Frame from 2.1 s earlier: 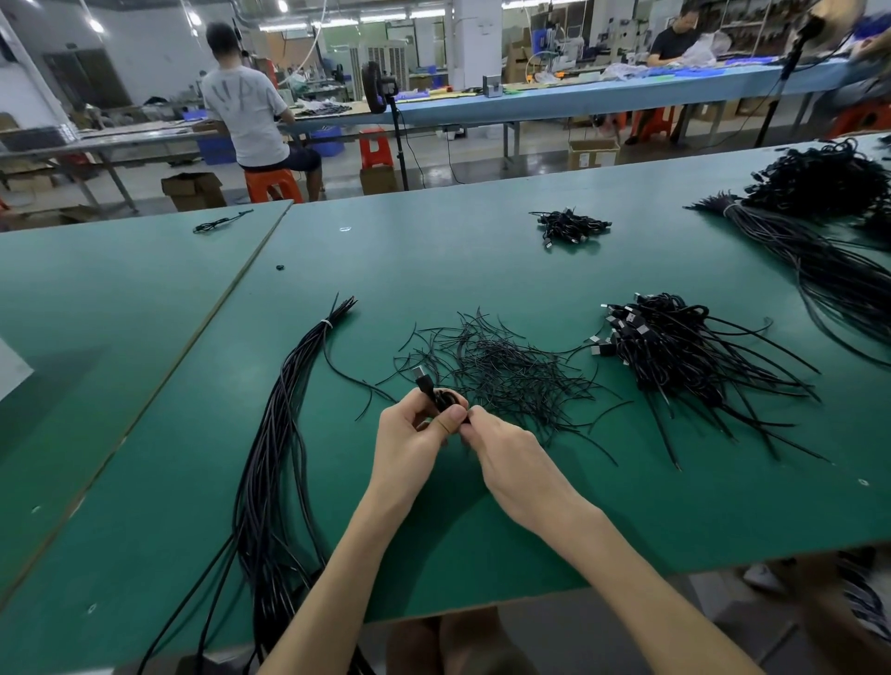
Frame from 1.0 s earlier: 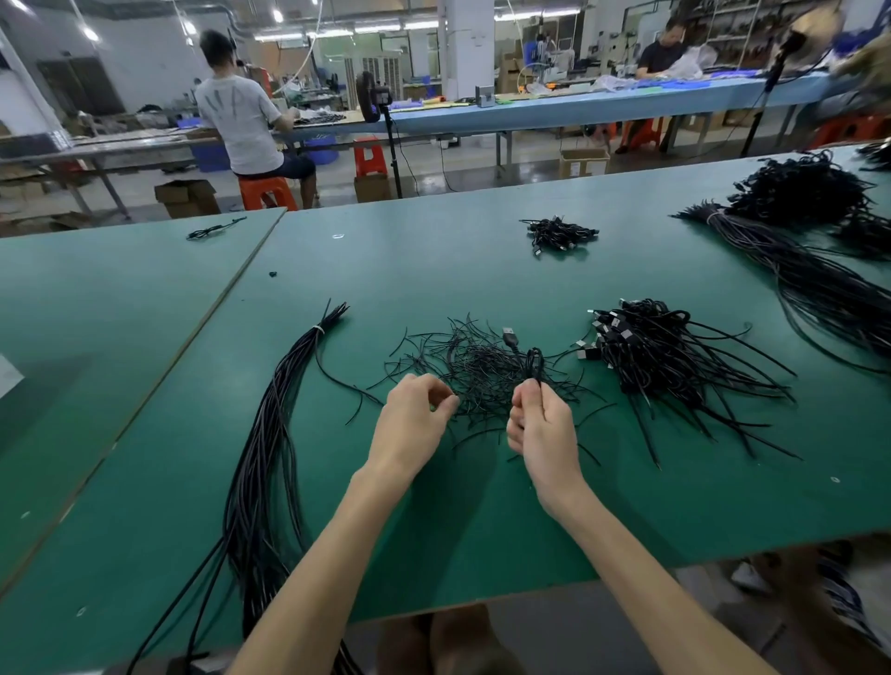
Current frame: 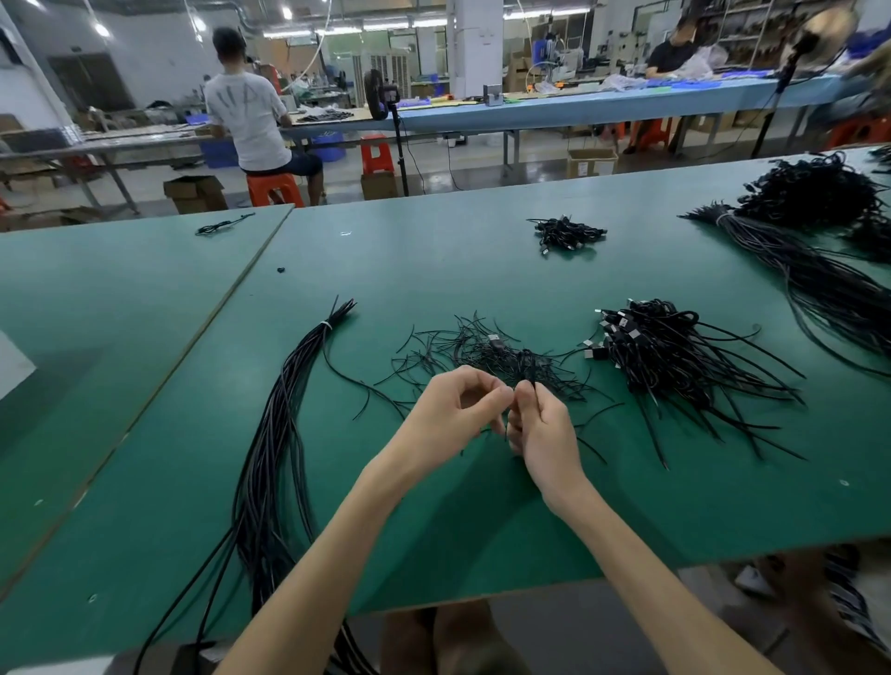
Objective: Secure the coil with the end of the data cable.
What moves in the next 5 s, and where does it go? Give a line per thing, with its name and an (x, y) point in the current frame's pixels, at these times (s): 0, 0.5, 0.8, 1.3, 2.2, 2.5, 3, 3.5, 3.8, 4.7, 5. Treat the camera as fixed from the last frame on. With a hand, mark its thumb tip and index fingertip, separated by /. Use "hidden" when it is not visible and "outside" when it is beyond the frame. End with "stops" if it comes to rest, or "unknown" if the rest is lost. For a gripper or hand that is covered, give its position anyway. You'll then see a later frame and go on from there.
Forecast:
black USB data cable: (528, 373) (496, 389) (481, 395) (479, 394) (479, 399) (476, 401) (470, 405) stops
thin black twist tie: (501, 418) (480, 418) (471, 420) (473, 417) hidden hidden hidden hidden hidden hidden hidden
left hand: (506, 388)/(505, 401) (478, 401)/(477, 412) (470, 416)/(462, 422) (476, 416)/(460, 422) (500, 424)/(496, 369) (494, 423)/(490, 377) (483, 426)/(479, 389) (475, 425)/(476, 410) (476, 421)/(476, 416) (479, 417)/(483, 420) (476, 417)/(481, 429)
right hand: (520, 381)/(510, 414) (492, 394)/(492, 429) (480, 397)/(488, 434) (481, 393)/(478, 431) (486, 386)/(475, 426) (484, 391)/(472, 435) (483, 394)/(490, 439) (482, 393)/(479, 440) (482, 391)/(479, 436) (480, 392)/(462, 433) (477, 393)/(458, 435)

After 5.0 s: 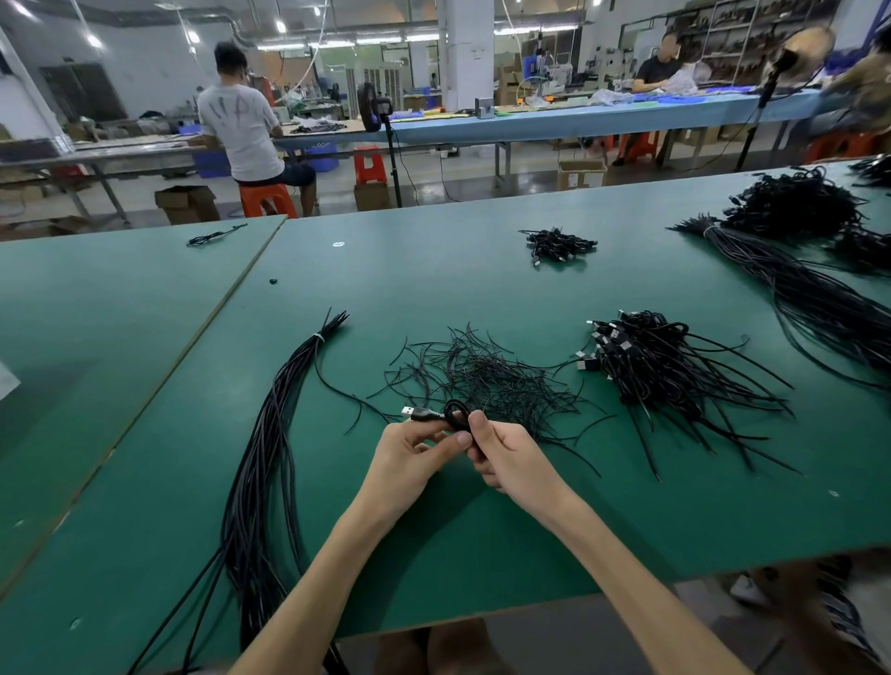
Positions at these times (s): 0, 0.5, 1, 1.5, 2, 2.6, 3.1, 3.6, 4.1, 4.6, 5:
left hand: (469, 431)/(475, 444) (460, 437)/(468, 445) (455, 438)/(467, 455) (443, 432)/(451, 438) (439, 437)/(451, 421) (449, 427)/(455, 447) (447, 435)/(455, 456) (466, 436)/(454, 429) (464, 433)/(456, 432) (451, 427)/(446, 443) (453, 426)/(445, 449)
right hand: (470, 407)/(452, 450) (467, 409)/(458, 456) (470, 404)/(435, 424) (469, 403)/(470, 479) (457, 425)/(446, 406) (466, 427)/(453, 404) (465, 428)/(460, 421) (474, 419)/(475, 431) (468, 419)/(475, 441) (454, 445)/(453, 427) (460, 442)/(462, 399)

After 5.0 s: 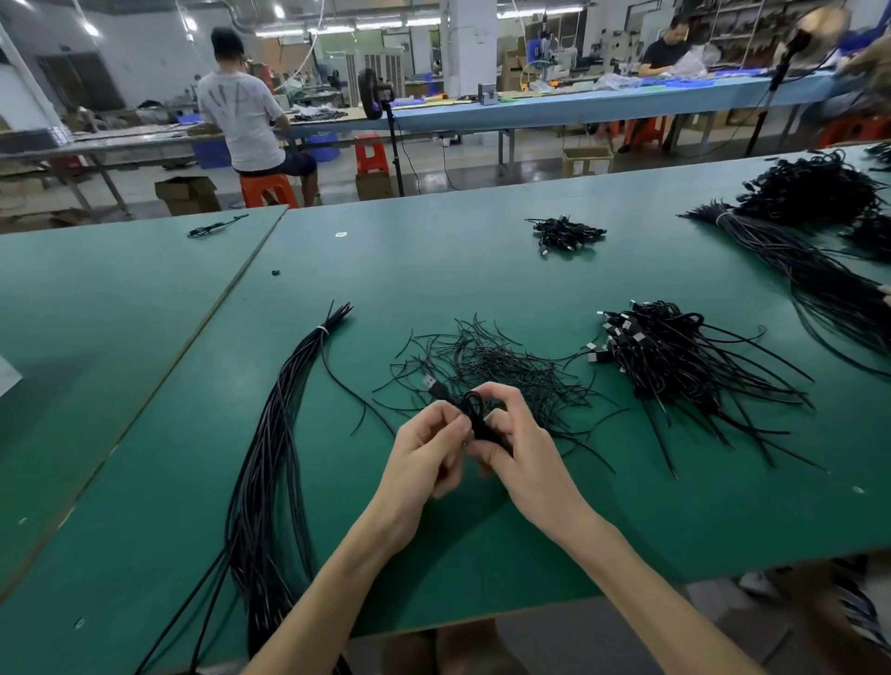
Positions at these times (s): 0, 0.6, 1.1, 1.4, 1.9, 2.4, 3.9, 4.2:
black USB data cable: (477, 419) (478, 414) (496, 425) (495, 430) (486, 427) (464, 426) (492, 436) (485, 429)
left hand: (463, 421)/(455, 445) (470, 423)/(469, 439) (489, 427)/(485, 445) (484, 433)/(479, 453) (469, 420)/(468, 442) (450, 406)/(449, 430) (485, 435)/(466, 461) (472, 431)/(457, 455)
right hand: (470, 437)/(472, 394) (486, 426)/(482, 388) (489, 431)/(497, 399) (500, 407)/(495, 386) (484, 431)/(492, 406) (486, 433)/(464, 436) (497, 413)/(501, 385) (478, 434)/(485, 414)

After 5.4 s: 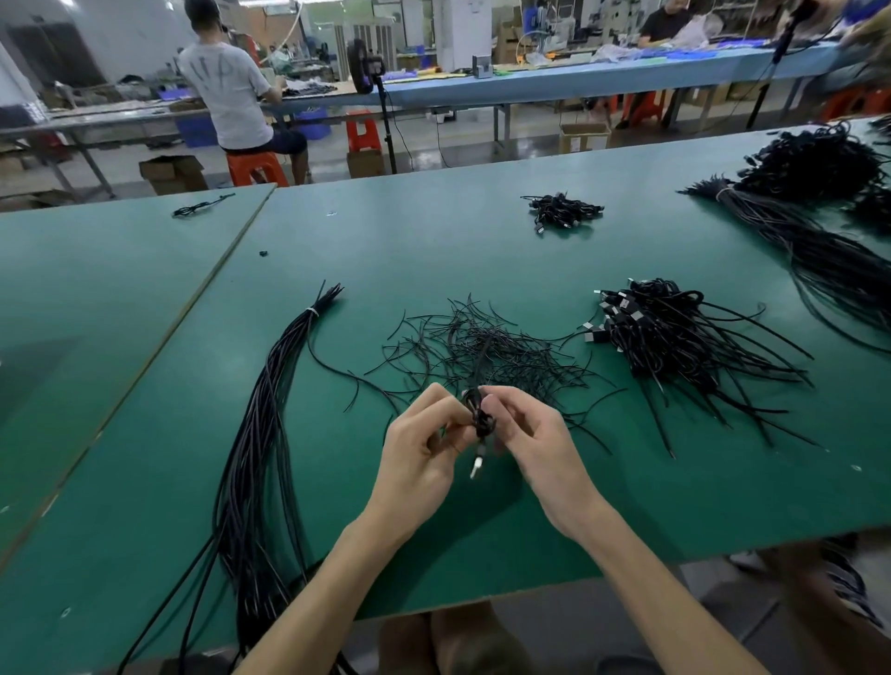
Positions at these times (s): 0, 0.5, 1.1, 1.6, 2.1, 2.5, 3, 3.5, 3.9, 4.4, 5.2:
black USB data cable: (479, 418) (481, 434) (450, 430) (482, 426) (478, 428) (464, 436) (451, 416) (467, 409) (465, 412) (462, 415) (476, 417)
left hand: (468, 425)/(473, 433) (465, 437)/(460, 443) (442, 414)/(436, 428) (457, 429)/(461, 439) (446, 432)/(457, 437) (433, 434)/(439, 435) (435, 423)/(436, 432) (458, 400)/(462, 401) (457, 395)/(470, 390) (458, 399)/(461, 400) (461, 390)/(484, 393)
right hand: (487, 400)/(468, 399) (478, 418)/(467, 391) (468, 451)/(438, 462) (468, 430)/(458, 450) (469, 425)/(463, 392) (479, 440)/(447, 436) (458, 456)/(449, 454) (464, 439)/(468, 425) (466, 439)/(467, 421) (463, 441)/(459, 425) (479, 409)/(454, 427)

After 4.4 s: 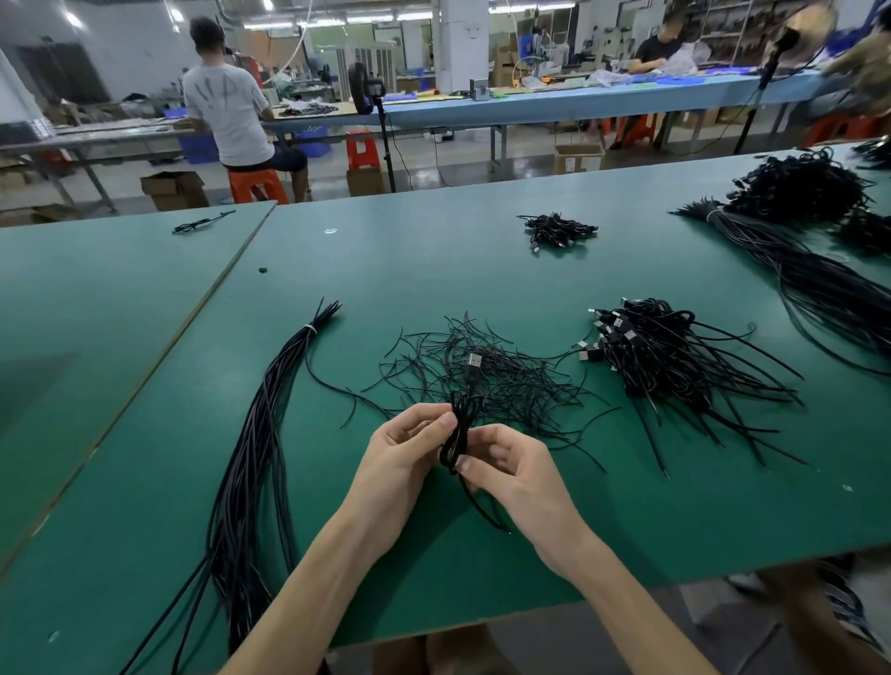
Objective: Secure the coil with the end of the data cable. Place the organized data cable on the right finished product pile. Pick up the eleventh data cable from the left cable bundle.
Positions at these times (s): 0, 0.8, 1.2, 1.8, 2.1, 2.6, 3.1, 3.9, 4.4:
black USB data cable: (458, 434) (472, 436) (458, 379) (621, 360) (616, 374) (646, 375) (645, 366) hidden hidden
black USB data cable: (372, 405) (372, 405) (372, 405) (372, 405) (372, 405) (372, 405) (372, 405) (387, 464) (384, 470)
left hand: (454, 418)/(457, 418) (457, 409)/(480, 412) (463, 353)/(465, 353) (610, 352)/(609, 359) (589, 367)/(588, 364) (637, 377)/(618, 358) (485, 353)/(502, 342) (317, 387)/(304, 380) (311, 380)/(308, 390)
right hand: (459, 460)/(455, 444) (475, 428)/(450, 446) (484, 419)/(452, 454) (478, 459)/(468, 463) (474, 480)/(467, 475) (482, 473)/(469, 477) (460, 441)/(443, 471) (383, 442)/(403, 425) (404, 459)/(396, 458)

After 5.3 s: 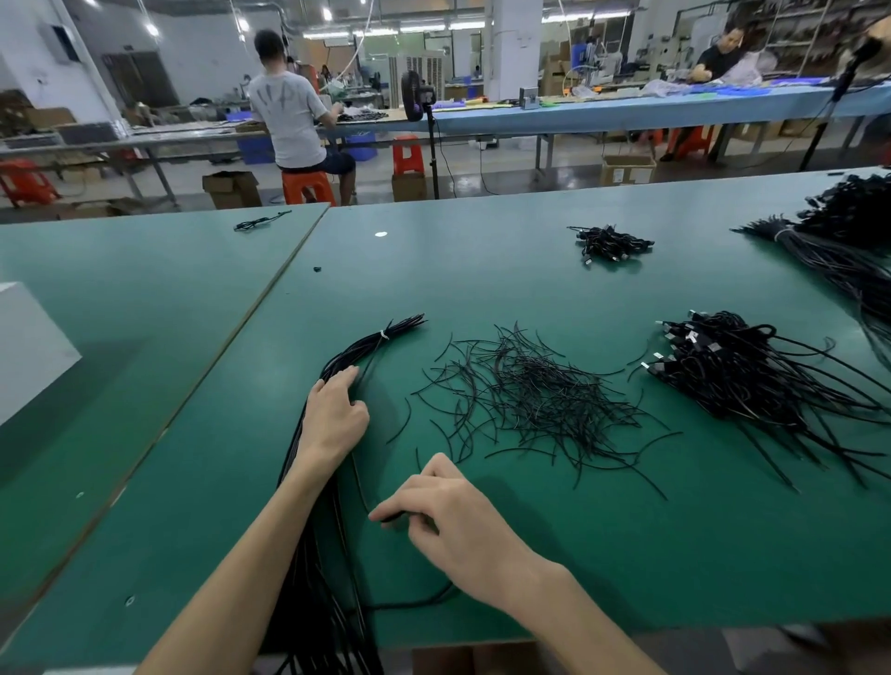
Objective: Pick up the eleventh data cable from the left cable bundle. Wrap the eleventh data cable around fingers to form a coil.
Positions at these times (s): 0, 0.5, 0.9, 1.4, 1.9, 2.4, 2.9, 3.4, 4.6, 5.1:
black USB data cable: (393, 518) (434, 489) (504, 526) (504, 526) (418, 537) (465, 411) (490, 422) (462, 460) (500, 437) (482, 440)
left hand: (349, 406)/(352, 368) (345, 419)/(372, 384) (347, 380)/(361, 363) (359, 388)/(378, 378) (389, 435)/(404, 451) (372, 449)/(389, 462) (449, 381)/(471, 380) (400, 365)/(451, 366) (487, 418)/(487, 416) (490, 379)/(538, 402)
right hand: (414, 507)/(371, 502) (429, 491)/(407, 506) (548, 422)/(528, 398) (393, 622)/(404, 577) (421, 515)/(431, 530) (493, 389)/(483, 416) (510, 426)/(509, 446) (471, 471)/(478, 474) (514, 435)/(494, 461) (481, 457)/(475, 488)

